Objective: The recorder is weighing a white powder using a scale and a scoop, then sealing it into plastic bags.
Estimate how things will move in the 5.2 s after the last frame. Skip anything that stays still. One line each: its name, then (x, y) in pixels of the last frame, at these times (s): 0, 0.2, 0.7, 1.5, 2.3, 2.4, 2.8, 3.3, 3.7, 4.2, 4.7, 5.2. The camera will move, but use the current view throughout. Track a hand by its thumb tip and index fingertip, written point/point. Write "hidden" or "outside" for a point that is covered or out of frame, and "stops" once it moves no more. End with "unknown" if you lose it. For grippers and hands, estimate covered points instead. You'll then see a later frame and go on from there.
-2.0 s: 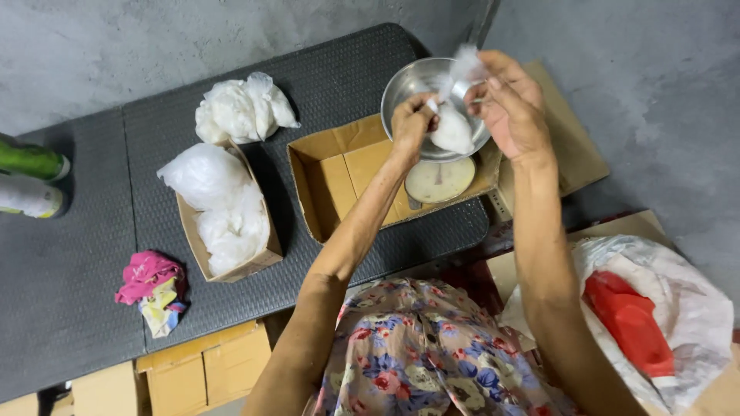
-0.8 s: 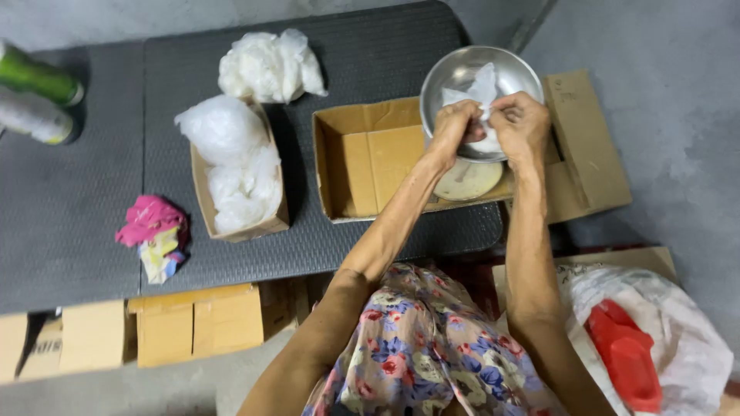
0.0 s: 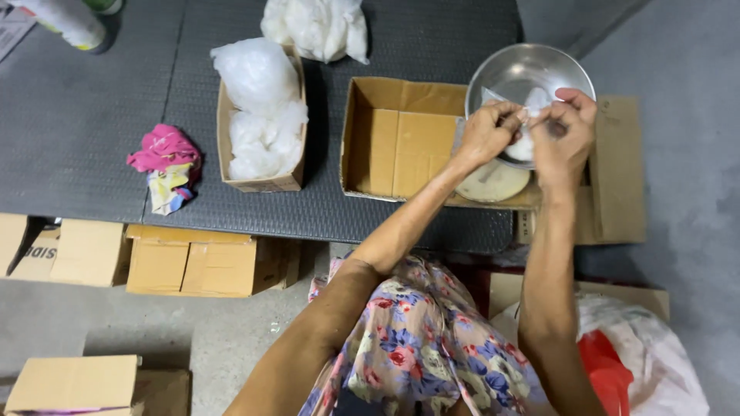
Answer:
knotted plastic bag of white powder: (524, 133) (533, 135) (507, 127) (307, 77) outside outside outside hidden hidden hidden hidden hidden
open clear plastic bag: hidden hidden hidden hidden hidden hidden hidden hidden (259, 107) (254, 104) (297, 144) (366, 133)
left hand: (519, 115)/(521, 114) (527, 131)/(529, 111) (480, 138)/(482, 117) (312, 65)/(312, 66) (288, 14)/outside (286, 7)/outside (258, 19)/(254, 7) (210, 128)/(201, 101) (210, 126)/(204, 104) (247, 101)/(255, 111) (281, 111)/(288, 111) (393, 144)/(403, 138)
right hand: (532, 118)/(537, 120) (556, 109)/(564, 93) (531, 127)/(525, 122) (329, 85)/(334, 72) (281, 1)/outside (284, 3)/outside (294, 18)/outside (275, 135)/(280, 104) (281, 97)/(280, 93) (261, 94)/(254, 88) (322, 116)/(319, 113) (401, 168)/(401, 159)

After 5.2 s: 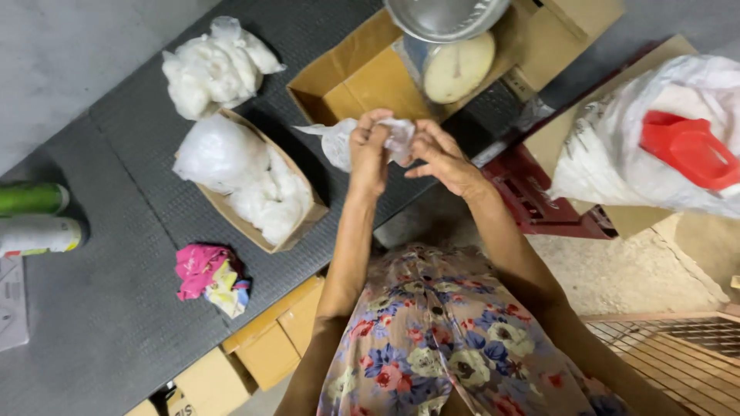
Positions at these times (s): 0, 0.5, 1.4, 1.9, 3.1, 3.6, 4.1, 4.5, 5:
open clear plastic bag: (358, 140) (579, 134) outside outside outside outside (672, 46) (730, 43) (718, 46)
red plastic scoop: (690, 149) (690, 149) (690, 149) (690, 149) (690, 149) (643, 147) (639, 156) (685, 186) (658, 172)
left hand: (385, 128)/(389, 116) (576, 95)/(582, 96) outside outside (733, 114)/outside outside (674, 82)/(676, 51) (722, 86)/(732, 60) (716, 85)/(720, 59)
right hand: (414, 140)/(406, 132) (607, 146)/(607, 147) outside outside outside outside (703, 160)/(704, 165) outside (701, 173)/(700, 167)

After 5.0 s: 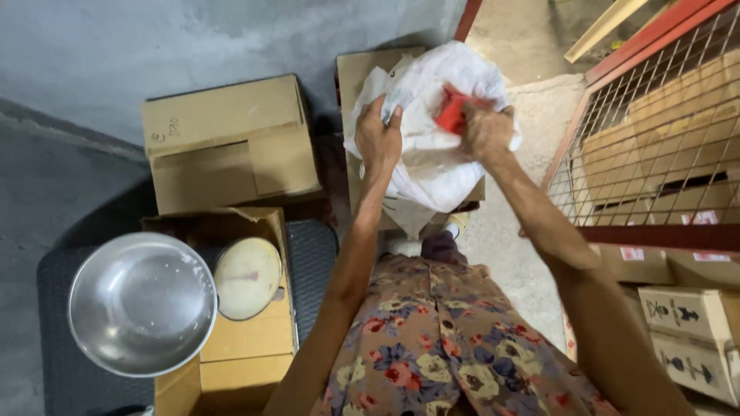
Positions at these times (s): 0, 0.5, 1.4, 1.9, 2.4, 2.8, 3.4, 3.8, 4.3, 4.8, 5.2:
open clear plastic bag: (370, 92) (370, 92) (348, 93) (357, 96) (389, 129) (349, 157) (151, 312) (170, 314) (167, 292) (191, 291) (183, 298)
red plastic scoop: (458, 111) (438, 109) (475, 143) (489, 165) (481, 184) (420, 227) (166, 400) outside outside outside outside
left hand: (398, 109)/(382, 95) (395, 112)/(379, 97) (345, 98)/(311, 88) (339, 98)/(331, 93) (414, 133)/(414, 114) (383, 197)/(376, 181) (207, 348)/(191, 347) (215, 340)/(174, 351) (154, 308)/(149, 298) (155, 312)/(155, 304) (124, 307)/(132, 294)
right hand: (469, 120)/(464, 118) (451, 119)/(451, 104) (486, 147)/(496, 149) (489, 147)/(501, 151) (459, 150)/(471, 147) (415, 164)/(425, 159) (233, 267)/(236, 256) (252, 270)/(254, 255) (204, 300)/(198, 282) (196, 289)/(175, 283) (150, 307)/(147, 306)

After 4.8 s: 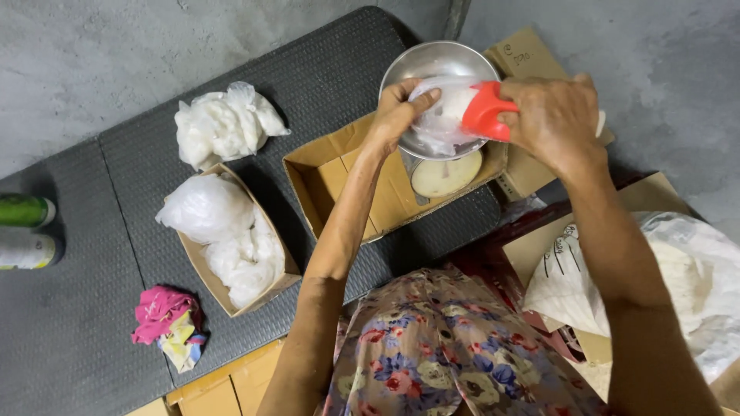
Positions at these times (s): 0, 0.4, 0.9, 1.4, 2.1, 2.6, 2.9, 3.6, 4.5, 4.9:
open clear plastic bag: (443, 113) (436, 109) (440, 87) (446, 101) (464, 96) (478, 104) stops
red plastic scoop: (487, 111) (480, 84) (467, 90) (485, 100) (511, 96) (525, 123) (555, 145) (734, 329) (656, 316) (662, 306)
left hand: (434, 91)/(434, 88) (438, 63)/(449, 65) (457, 15)/(468, 21) (499, 43)/(503, 52) (456, 100)/(448, 96) (424, 91)/(430, 94) (497, 131)/(498, 124) (639, 275)/(647, 270) (671, 335)/(701, 331) (672, 329)/(698, 322)
right hand: (496, 117)/(497, 96) (499, 85)/(498, 82) (486, 94)/(480, 80) (507, 96)/(505, 83) (516, 105)/(528, 84) (556, 138)/(560, 130) (599, 178)/(620, 178) outside (711, 363)/outside (726, 332)/outside

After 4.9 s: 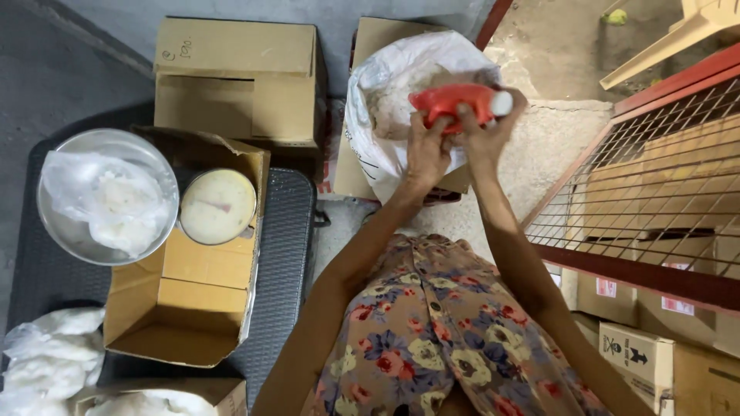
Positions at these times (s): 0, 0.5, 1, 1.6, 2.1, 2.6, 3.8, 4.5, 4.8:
open clear plastic bag: (109, 199) (109, 199) (109, 199) (109, 199) (109, 199) (109, 199) (40, 221) (87, 228) (115, 223)
red plastic scoop: (459, 105) (474, 101) (469, 109) (426, 118) stops
left hand: (449, 138)/(451, 118) (398, 140)/(401, 118) (385, 134)/(382, 113) (389, 140)/(384, 128) (465, 79)/(452, 42) (315, 165)/(290, 135) outside (16, 252)/(20, 245) (67, 232)/(69, 233)
right hand: (468, 106)/(504, 90) (475, 111)/(487, 83) (475, 106)/(495, 73) (474, 66)/(475, 48) (482, 21)/(450, 35) (332, 124)/(304, 70) (1, 163)/outside (57, 190)/(77, 183) (133, 203)/(145, 200)

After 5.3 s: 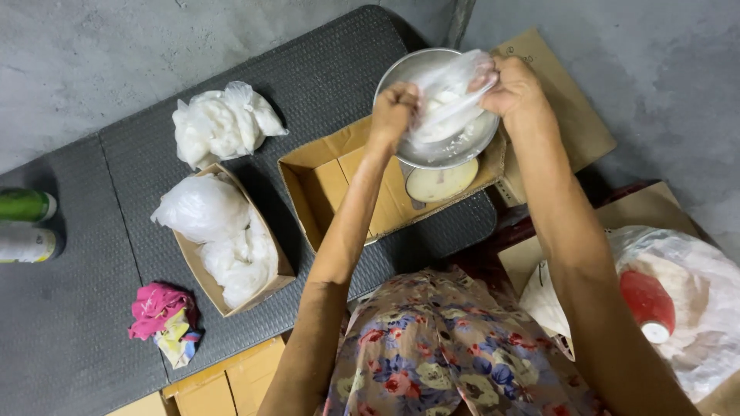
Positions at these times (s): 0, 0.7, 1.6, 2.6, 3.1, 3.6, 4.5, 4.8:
open clear plastic bag: (447, 102) (457, 113) (463, 107) (471, 110) (536, 119) stops
red plastic scoop: (646, 305) (646, 305) (646, 305) (646, 305) (646, 305) (680, 300) (637, 263) (669, 288)
left hand: (418, 88)/(423, 97) (444, 108)/(445, 90) (423, 106)/(427, 94) (432, 89)/(436, 99) (478, 95)/(460, 68) (684, 206)/(686, 175) (627, 249)/(634, 212) (617, 248)/(625, 218)
right hand: (491, 56)/(483, 57) (485, 117)/(481, 71) (511, 84)/(511, 68) (533, 83)/(532, 63) (546, 171)/(545, 142) (708, 312)/outside (678, 326)/(709, 319) outside

